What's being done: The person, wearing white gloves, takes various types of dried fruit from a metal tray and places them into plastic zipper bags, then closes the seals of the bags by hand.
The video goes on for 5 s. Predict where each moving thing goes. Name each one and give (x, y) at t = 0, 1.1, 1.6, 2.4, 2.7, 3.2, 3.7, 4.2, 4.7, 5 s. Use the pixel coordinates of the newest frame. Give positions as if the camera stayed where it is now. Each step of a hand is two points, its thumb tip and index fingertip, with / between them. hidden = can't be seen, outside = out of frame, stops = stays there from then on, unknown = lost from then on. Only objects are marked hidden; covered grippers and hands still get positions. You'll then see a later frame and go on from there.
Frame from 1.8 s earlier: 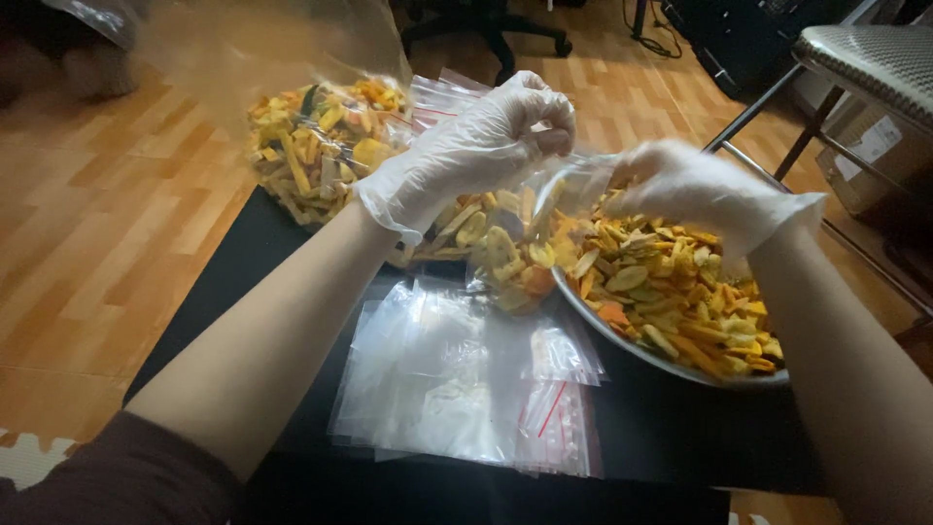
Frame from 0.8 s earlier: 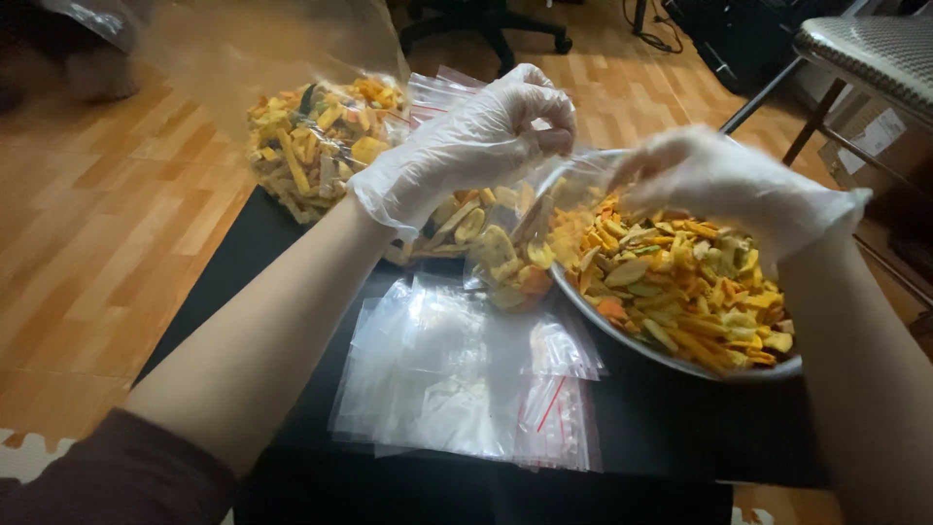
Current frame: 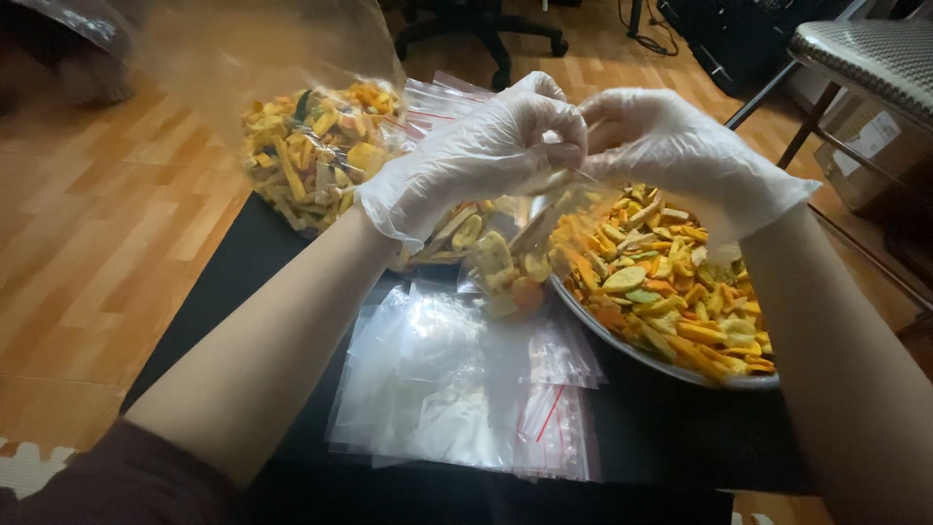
left hand: (584, 166)/(579, 173) (576, 155)/(574, 166) (579, 161)/(576, 167) (577, 163)/(575, 169) (583, 163)/(580, 170) (578, 174)/(574, 187) (584, 170)/(579, 173) (581, 170)/(576, 173) (582, 174)/(574, 181) (594, 186)/(587, 190)
right hand: (577, 171)/(564, 137) (604, 133)/(596, 143) (583, 177)/(571, 189) (599, 236)/(608, 236) (627, 163)/(619, 143) (580, 165)/(558, 169) (580, 303)/(563, 235) (547, 266)/(555, 223) (592, 236)/(583, 211) (585, 161)/(593, 137)

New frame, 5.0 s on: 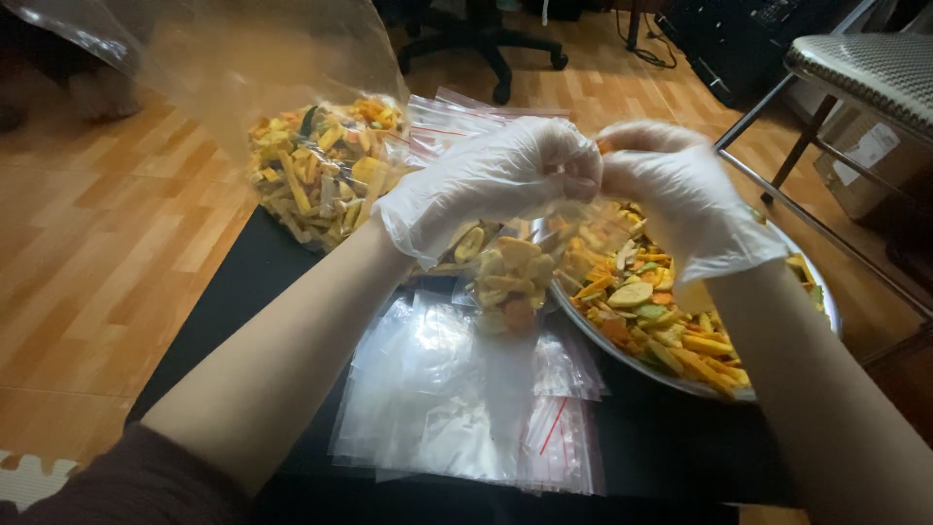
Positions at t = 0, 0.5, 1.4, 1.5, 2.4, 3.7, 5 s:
red-orange dried fruit slice: (704, 215) (704, 215) (704, 215) (704, 215) (704, 215) (566, 247) (560, 249)
left hand: (593, 200)/(586, 203) (585, 193)/(574, 204) (584, 184)/(578, 197) (586, 190)/(580, 198) (578, 193)/(583, 190) stops
right hand: (584, 175)/(591, 152) (584, 211)/(577, 196) (664, 224)/(637, 200) (680, 230)/(639, 211) (682, 190)/(661, 180) (587, 200)/(571, 204) (624, 205)/(612, 207)

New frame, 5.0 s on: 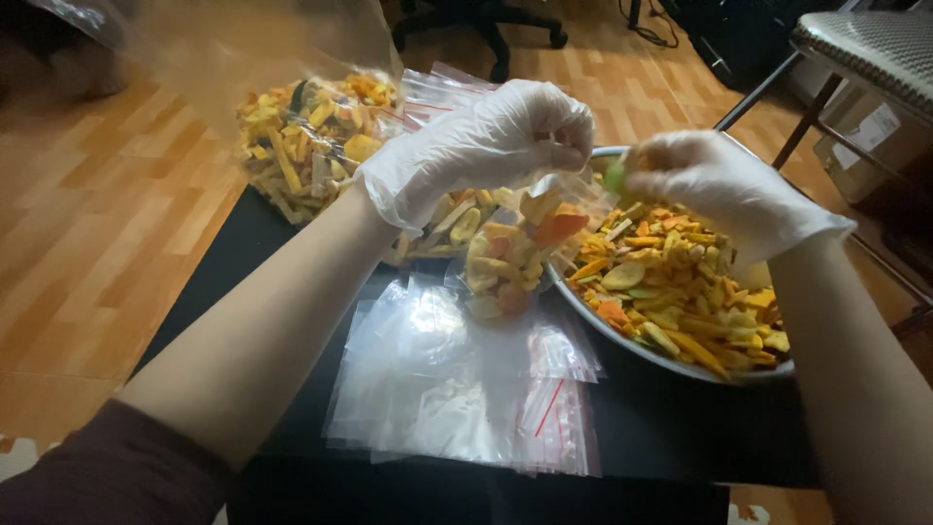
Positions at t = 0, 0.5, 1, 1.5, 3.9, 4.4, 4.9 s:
small clear zipper bag of dried fruit: (525, 245) (525, 247) (524, 245) (519, 249) (514, 191) (514, 180) (506, 163)
green dried fruit slice: (615, 178) (559, 189) (544, 199) (530, 198) hidden hidden (528, 146)
left hand: (578, 166)/(577, 170) (580, 171)/(582, 175) (575, 168)/(577, 173) (561, 159)/(551, 175) (517, 170)/(521, 166) (500, 154)/(494, 165) (469, 168)/(484, 141)
right hand: (625, 186)/(612, 189) (586, 167)/(580, 194) (584, 188)/(554, 191) (579, 188)/(563, 205) (627, 166)/(533, 188) (585, 114)/(565, 135) (686, 114)/(571, 134)

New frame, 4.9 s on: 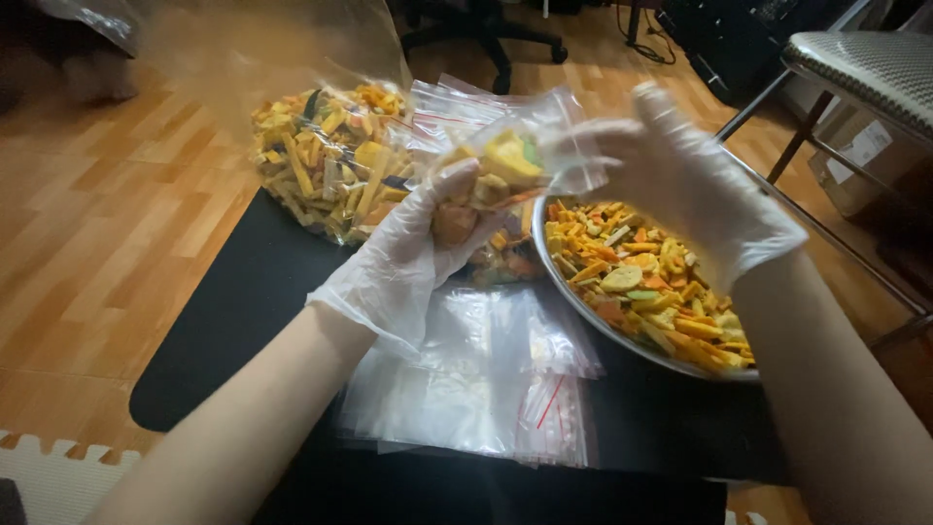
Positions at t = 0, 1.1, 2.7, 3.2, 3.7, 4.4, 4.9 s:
small clear zipper bag of dried fruit: (510, 168) (500, 175) (550, 173) (543, 185) (528, 175) (518, 188) (524, 207)
green dried fruit slice: (531, 152) (522, 154) (552, 146) (527, 147) (502, 147) hidden hidden
left hand: (476, 171)/(489, 146) (476, 171)/(498, 155) (509, 171)/(522, 164) (512, 181)/(543, 156) (493, 174)/(511, 159) (456, 172)/(523, 172) (519, 189)/(541, 186)
right hand: (679, 122)/(571, 141) (627, 161)/(608, 170) (650, 107)/(621, 160) (602, 121)/(558, 171) (599, 137)/(584, 169) (587, 117)/(574, 137) (570, 145)/(550, 179)

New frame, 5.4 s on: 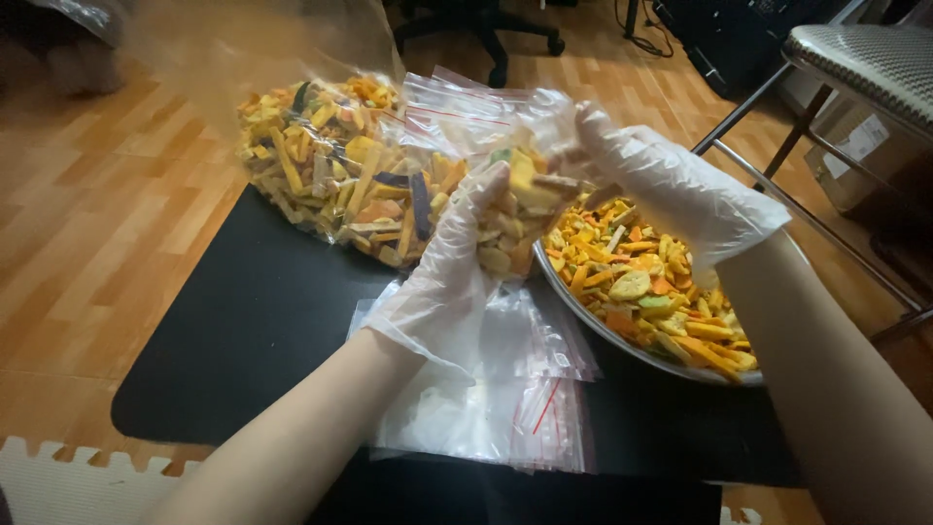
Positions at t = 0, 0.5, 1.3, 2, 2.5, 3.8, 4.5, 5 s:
small clear zipper bag of dried fruit: (525, 193) (526, 202) (519, 196) (532, 208) (541, 207) (550, 212) (535, 230) (534, 232)
green dried fruit slice: (500, 156) hidden hidden hidden (511, 195) hidden (507, 217) hidden
left hand: (501, 168)/(540, 168) (517, 186)/(523, 217) (482, 185)/(518, 190) (517, 198)/(538, 182) (575, 207)/(559, 182) (563, 137)/(541, 131) (567, 157)/(570, 172) (569, 159)/(577, 144)
right hand: (588, 108)/(546, 173) (564, 157)/(549, 179) (577, 139)/(561, 178) (579, 155)/(578, 165) (546, 187)/(534, 174) (574, 139)/(579, 152) (579, 150)/(576, 151) (580, 158)/(577, 157)

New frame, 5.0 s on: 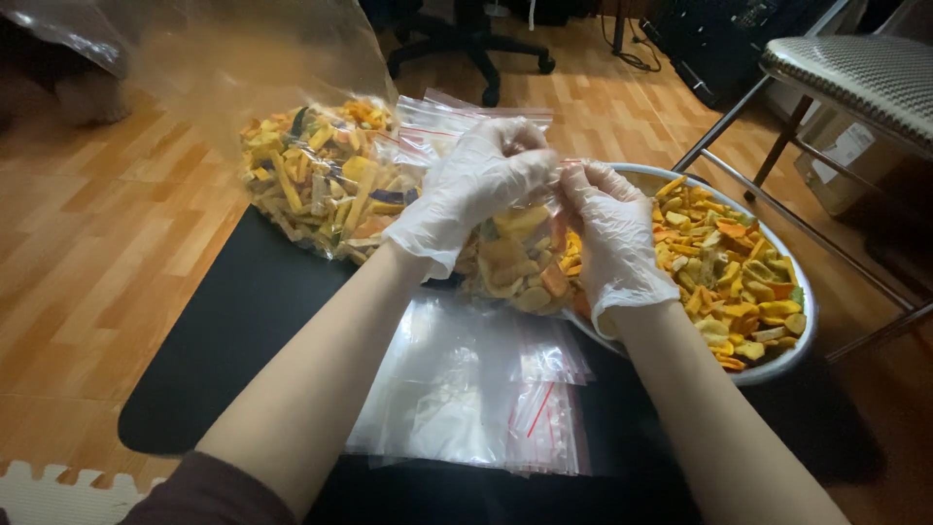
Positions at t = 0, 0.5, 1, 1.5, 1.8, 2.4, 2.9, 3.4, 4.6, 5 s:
left hand: (548, 170)/(555, 157) (550, 183)/(554, 178) (545, 184)/(554, 178) (511, 162)/(505, 172) (524, 164)/(524, 167) (544, 174)/(547, 172) (551, 179)/(547, 179) (561, 192)/(566, 182) (535, 182)/(541, 180) (535, 180)/(543, 174)

